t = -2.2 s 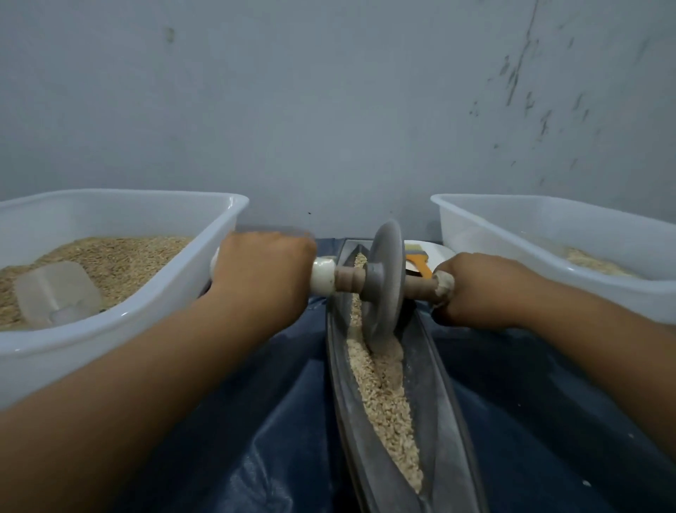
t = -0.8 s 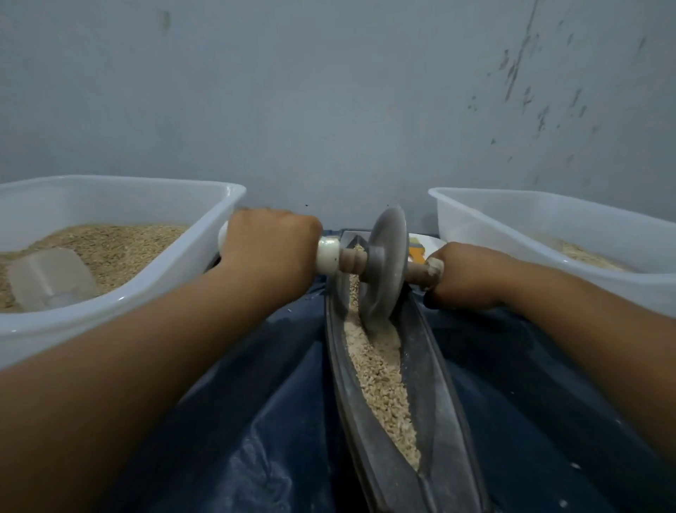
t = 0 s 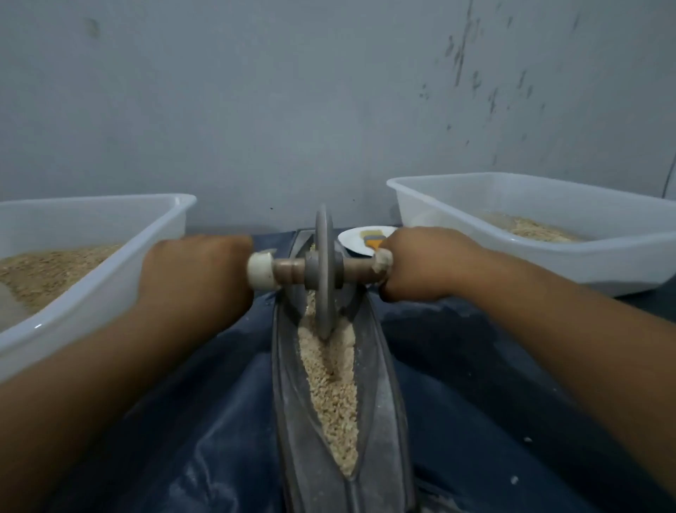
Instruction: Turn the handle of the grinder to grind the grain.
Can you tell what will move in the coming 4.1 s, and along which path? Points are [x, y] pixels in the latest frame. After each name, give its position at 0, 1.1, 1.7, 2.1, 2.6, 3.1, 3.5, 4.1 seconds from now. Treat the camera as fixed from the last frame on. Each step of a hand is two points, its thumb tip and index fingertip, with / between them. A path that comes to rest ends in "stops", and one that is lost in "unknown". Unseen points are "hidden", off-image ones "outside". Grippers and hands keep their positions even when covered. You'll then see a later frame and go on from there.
metal grinding wheel with axle handles: [324, 271] [316, 261] [343, 273] [329, 260] [322, 271] [321, 278] [331, 267] [324, 265]
left hand: [237, 277]/[233, 275] [243, 276]/[239, 270] [257, 275]/[249, 261] [252, 269]/[247, 255] [245, 288]/[239, 278] [239, 295]/[234, 288] [254, 277]/[247, 265] [249, 282]/[243, 272]
right hand: [380, 287]/[363, 283] [372, 272]/[380, 260] [392, 299]/[397, 293] [381, 280]/[386, 271] [375, 281]/[381, 272] [379, 285]/[388, 272] [380, 285]/[386, 273] [372, 281]/[380, 268]

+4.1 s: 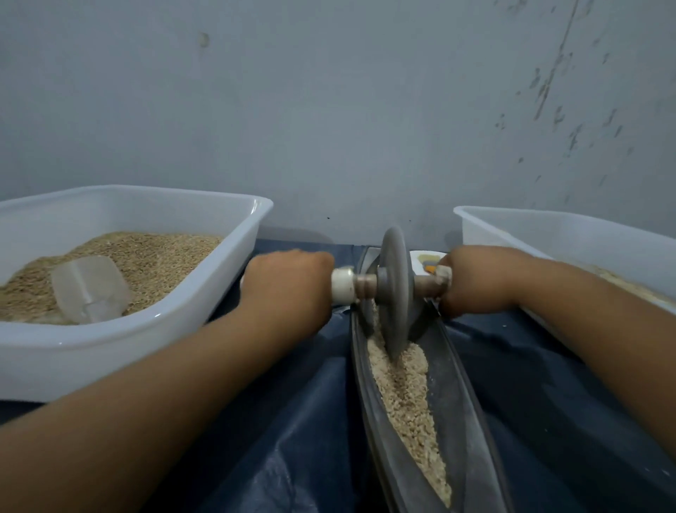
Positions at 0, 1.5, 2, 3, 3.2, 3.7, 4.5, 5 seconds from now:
metal grinding wheel with axle handles: [395, 288] [411, 327] [396, 304] [417, 338] [425, 354] [410, 313] [401, 311] [403, 328]
left hand: [319, 292]/[318, 282] [318, 318]/[322, 310] [314, 309]/[325, 301] [315, 323]/[324, 315] [305, 335]/[304, 327] [324, 304]/[329, 289] [317, 307]/[320, 298] [308, 320]/[308, 314]
right hand: [441, 311]/[450, 300] [469, 353]/[482, 346] [450, 325]/[460, 311] [484, 373]/[490, 358] [515, 386]/[532, 375] [478, 346]/[482, 337] [472, 331]/[479, 326] [482, 341]/[495, 339]

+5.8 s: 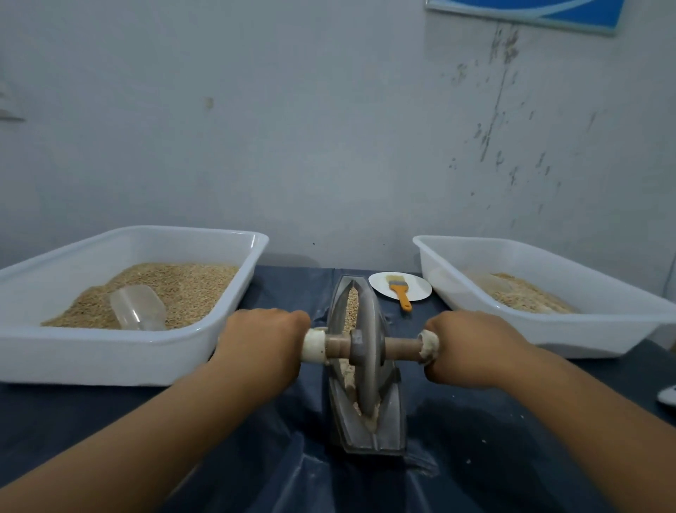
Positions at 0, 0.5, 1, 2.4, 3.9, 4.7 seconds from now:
metal grinding wheel with axle handles: [368, 348] [360, 329] [368, 336] [369, 345] [371, 341] [364, 340]
left hand: [299, 344]/[300, 336] [299, 329]/[302, 322] [303, 328]/[305, 321] [303, 337]/[301, 330] [304, 332]/[305, 325] [298, 337]/[298, 331]
right hand: [429, 366]/[435, 356] [411, 337]/[417, 332] [414, 349]/[422, 345] [417, 358]/[428, 352] [416, 360]/[423, 352] [409, 351]/[420, 344]

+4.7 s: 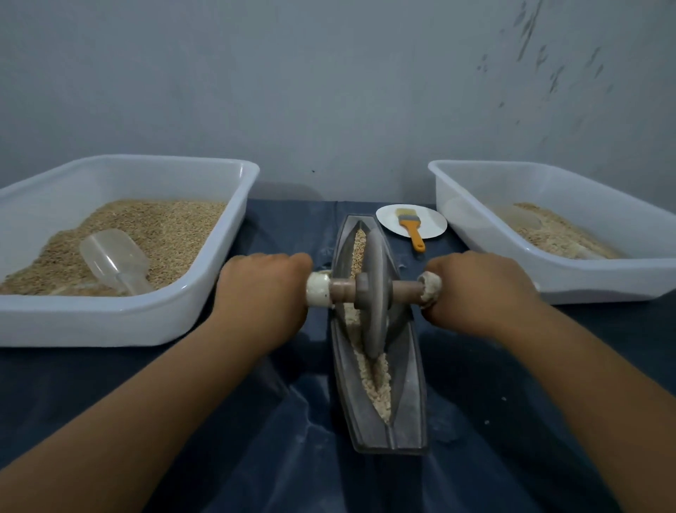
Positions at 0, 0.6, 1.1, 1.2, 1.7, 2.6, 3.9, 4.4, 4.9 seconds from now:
metal grinding wheel with axle handles: [374, 292] [366, 282] [378, 291] [381, 291] [371, 296] [369, 292] [377, 300] [379, 305] [387, 312]
left hand: [299, 289]/[297, 284] [303, 283]/[300, 277] [305, 281]/[307, 275] [308, 280]/[313, 272] [301, 294]/[299, 289] [303, 291]/[302, 284] [300, 294]/[300, 291] [299, 304]/[298, 297] [290, 315]/[300, 303]
right hand: [424, 302]/[438, 296] [416, 287]/[430, 284] [422, 304]/[434, 299] [425, 312]/[434, 305] [422, 303]/[432, 295] [419, 294]/[429, 291] [425, 314]/[436, 307] [428, 318]/[440, 309] [437, 327]/[449, 322]

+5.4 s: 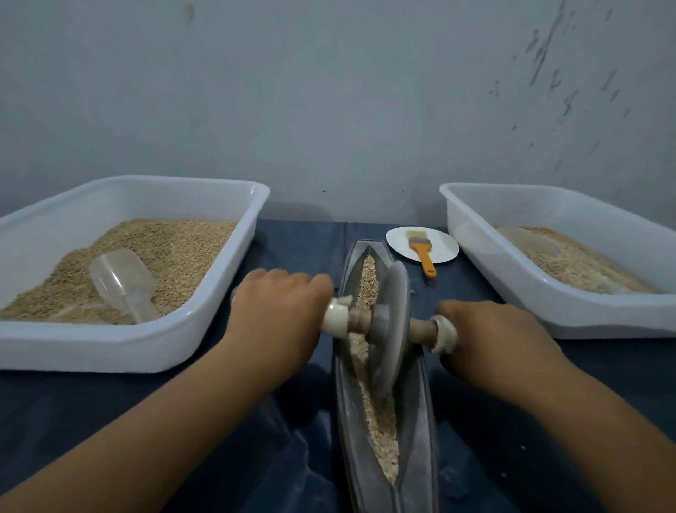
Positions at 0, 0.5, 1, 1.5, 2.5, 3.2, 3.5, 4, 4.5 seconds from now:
metal grinding wheel with axle handles: [390, 328] [382, 283] [383, 287] [383, 270] [381, 287] [379, 310] [382, 335] [395, 338] [384, 330]
left hand: [305, 321]/[311, 311] [320, 282]/[320, 271] [317, 283]/[319, 273] [325, 272]/[325, 260] [317, 290]/[324, 276] [314, 313]/[317, 304] [306, 339]/[307, 329] [307, 341]/[315, 325] [312, 325]/[313, 315]
right hand: [442, 341]/[450, 339] [429, 296]/[431, 291] [430, 301]/[433, 296] [420, 285]/[426, 279] [427, 308]/[429, 299] [433, 322]/[438, 316] [441, 351]/[450, 338] [443, 363]/[450, 352] [435, 341]/[442, 335]

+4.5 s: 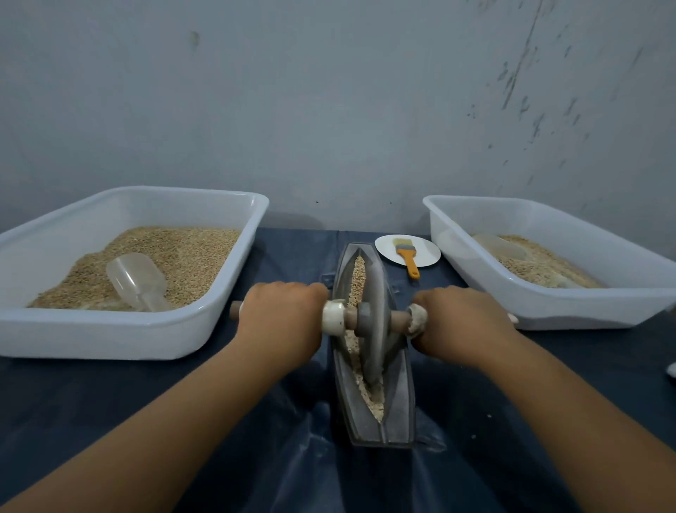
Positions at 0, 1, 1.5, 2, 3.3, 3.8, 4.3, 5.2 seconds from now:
left hand: [311, 317]/[312, 308] [318, 306]/[320, 298] [322, 303]/[324, 294] [326, 303]/[326, 296] [325, 299]/[322, 296] [323, 302]/[323, 293] [323, 302]/[321, 297] [301, 305]/[298, 302]
right hand: [417, 331]/[423, 325] [415, 319]/[418, 316] [411, 319]/[418, 316] [415, 321]/[422, 320] [407, 306]/[412, 304] [410, 311]/[415, 307] [411, 312]/[413, 308] [416, 311]/[431, 311]

